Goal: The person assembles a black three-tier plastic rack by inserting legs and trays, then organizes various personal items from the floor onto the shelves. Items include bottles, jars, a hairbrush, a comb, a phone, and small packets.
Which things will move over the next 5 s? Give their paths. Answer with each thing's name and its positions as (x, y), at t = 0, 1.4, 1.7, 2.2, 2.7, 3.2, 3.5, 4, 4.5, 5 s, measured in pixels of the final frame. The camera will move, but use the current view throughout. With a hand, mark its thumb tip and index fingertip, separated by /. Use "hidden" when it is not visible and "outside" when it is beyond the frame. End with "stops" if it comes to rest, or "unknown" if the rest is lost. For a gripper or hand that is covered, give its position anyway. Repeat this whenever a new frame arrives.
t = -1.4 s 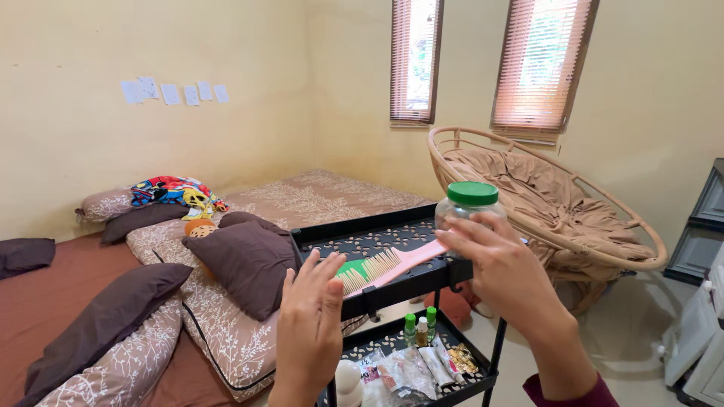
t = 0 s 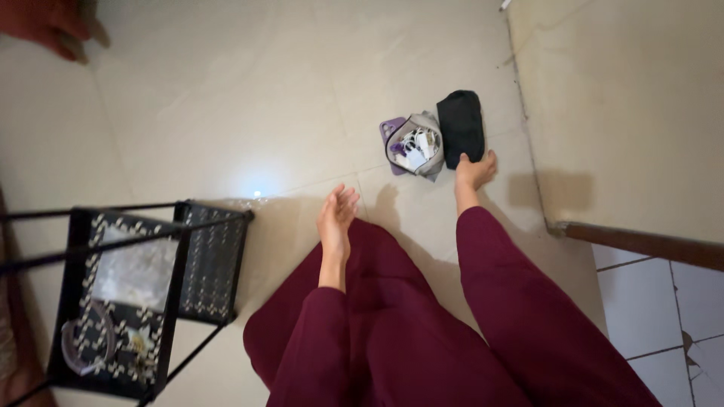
black pouch: (460, 128) (240, 247) (230, 247) (214, 247) stops
clear pouch with chargers: (414, 147) (414, 147) (414, 147) (410, 149) (420, 132) (341, 191) (244, 266) (223, 283) (203, 300) (203, 300)
left hand: (332, 194)/(342, 184) (255, 285)/(256, 271) (248, 286)/(253, 271) (290, 225)/(301, 211) (327, 212)/(332, 203) (311, 248)/(316, 235) (255, 290)/(259, 276) (246, 294)/(252, 281) (285, 231)/(299, 216) (319, 214)/(331, 210)
right hand: (464, 152)/(494, 147) (252, 223)/(252, 216) (254, 218)/(256, 209) (374, 171)/(375, 159) (419, 155)/(425, 156) (374, 179)/(384, 185) (277, 239)/(283, 240) (249, 267)/(253, 261) (367, 174)/(365, 167) (388, 176)/(403, 161)

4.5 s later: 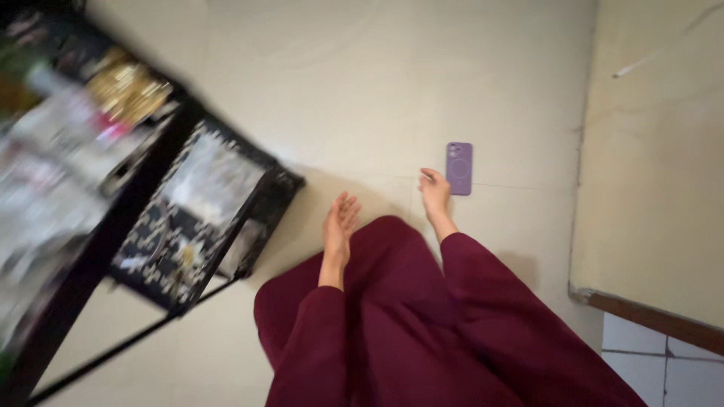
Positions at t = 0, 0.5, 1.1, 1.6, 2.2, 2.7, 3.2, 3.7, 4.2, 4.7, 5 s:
purple phone: (459, 168) (454, 164) (428, 144) hidden hidden hidden hidden hidden hidden hidden hidden
left hand: (333, 204)/(346, 194) (370, 199)/(377, 199) (319, 196)/(329, 175) unknown
right hand: (421, 176)/(421, 168) (434, 185)/(453, 176) (434, 165)/(431, 132) unknown

